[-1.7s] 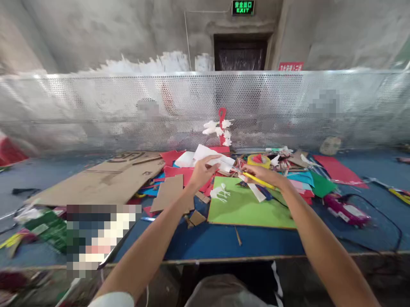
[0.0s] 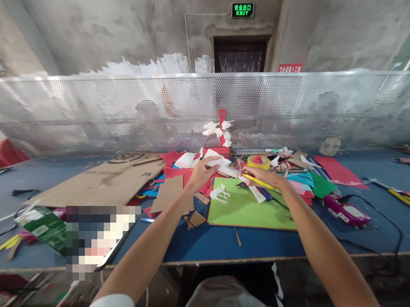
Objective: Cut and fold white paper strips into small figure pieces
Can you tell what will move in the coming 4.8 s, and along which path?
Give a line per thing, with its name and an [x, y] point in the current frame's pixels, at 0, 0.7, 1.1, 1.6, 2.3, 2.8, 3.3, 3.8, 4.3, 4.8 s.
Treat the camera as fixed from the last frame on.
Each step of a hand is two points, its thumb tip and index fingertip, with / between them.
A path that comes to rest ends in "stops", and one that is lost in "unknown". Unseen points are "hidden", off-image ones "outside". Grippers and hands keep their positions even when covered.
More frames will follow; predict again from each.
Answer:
yellow-handled scissors: [250, 177] [250, 177] [250, 176] [249, 179] [250, 179] [271, 185] [273, 188] stops
thin white paper strip: [225, 169] [226, 170] [226, 169] [227, 172] [227, 173] [215, 172] [217, 175] [232, 171] [231, 174] [228, 177]
white paper strip: [217, 157] [216, 157] [215, 156] [221, 162] [221, 164] [214, 157] [216, 156] [194, 179] [190, 185] hidden
left hand: [219, 165]/[221, 158] [221, 166]/[221, 158] [213, 162]/[216, 158] [219, 170]/[222, 163] [220, 171]/[221, 163] [211, 163]/[215, 157] [212, 162]/[215, 155] [200, 169]/[209, 158] [194, 177]/[199, 170] unknown
right hand: [244, 183]/[242, 176] [242, 180]/[243, 178] [245, 180]/[244, 178] [245, 186]/[241, 177] [246, 185]/[243, 179] [265, 183]/[264, 177] [241, 169]/[236, 159] [232, 168]/[233, 168] [231, 171]/[232, 168] [230, 172]/[230, 169]

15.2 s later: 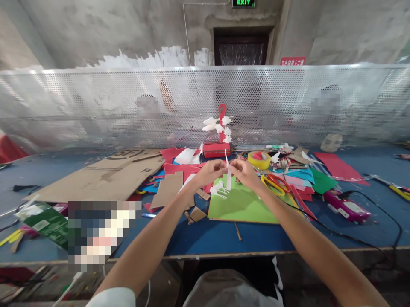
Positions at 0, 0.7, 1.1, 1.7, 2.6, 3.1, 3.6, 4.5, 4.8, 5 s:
thin white paper strip: [229, 169] [228, 168] [229, 167] [228, 167] [229, 166] [227, 167] [225, 166] [221, 166] [210, 166] [209, 165]
left hand: [229, 170]/[226, 171] [229, 171]/[226, 170] [230, 170]/[226, 171] [229, 170]/[226, 171] [230, 168]/[226, 170] [226, 168]/[222, 167] [225, 169]/[224, 168] [212, 167]/[213, 163] [208, 165]/[209, 162] [206, 164]/[208, 161]
right hand: [229, 167]/[229, 169] [229, 167]/[230, 168] [229, 167]/[229, 169] [229, 168]/[230, 170] [229, 166]/[230, 168] [231, 165]/[232, 166] [227, 170]/[227, 167] [236, 167]/[236, 165] [240, 165]/[240, 163] [243, 162]/[242, 160]

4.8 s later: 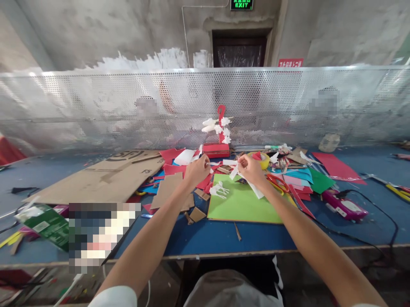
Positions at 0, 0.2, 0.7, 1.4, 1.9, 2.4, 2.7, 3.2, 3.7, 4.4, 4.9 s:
thin white paper strip: [210, 166] [209, 165] [209, 162] [218, 169] [221, 167] [225, 170] [226, 173] stops
thin white paper strip: [235, 168] [237, 166] [248, 160] [257, 178] [266, 181] stops
left hand: [208, 165]/[209, 163] [206, 165]/[207, 161] [214, 160]/[216, 160] [223, 165]/[224, 161] [225, 164]/[225, 159] [226, 171]/[226, 170] [226, 173]/[224, 173] [225, 176]/[225, 176] [224, 177]/[226, 176] [226, 177]/[227, 170] [227, 175]/[232, 173]
right hand: [240, 165]/[239, 163] [242, 162]/[241, 160] [246, 159]/[247, 158] [239, 168]/[241, 160] [227, 170]/[227, 168] [229, 171]/[230, 170] [227, 178]/[225, 171] [229, 174]/[228, 174] [229, 172]/[227, 172] [231, 168]/[230, 168] [230, 170]/[229, 168]

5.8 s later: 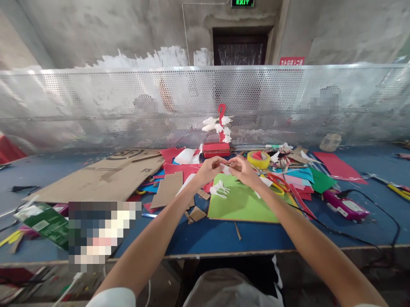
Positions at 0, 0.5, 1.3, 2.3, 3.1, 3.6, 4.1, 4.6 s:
right hand: [229, 170]/[228, 164] [230, 170]/[228, 165] [227, 170]/[227, 171] [229, 166]/[228, 168] [228, 167]/[228, 168] [229, 165]/[235, 177] [228, 169]/[227, 170] [228, 171]/[225, 170]

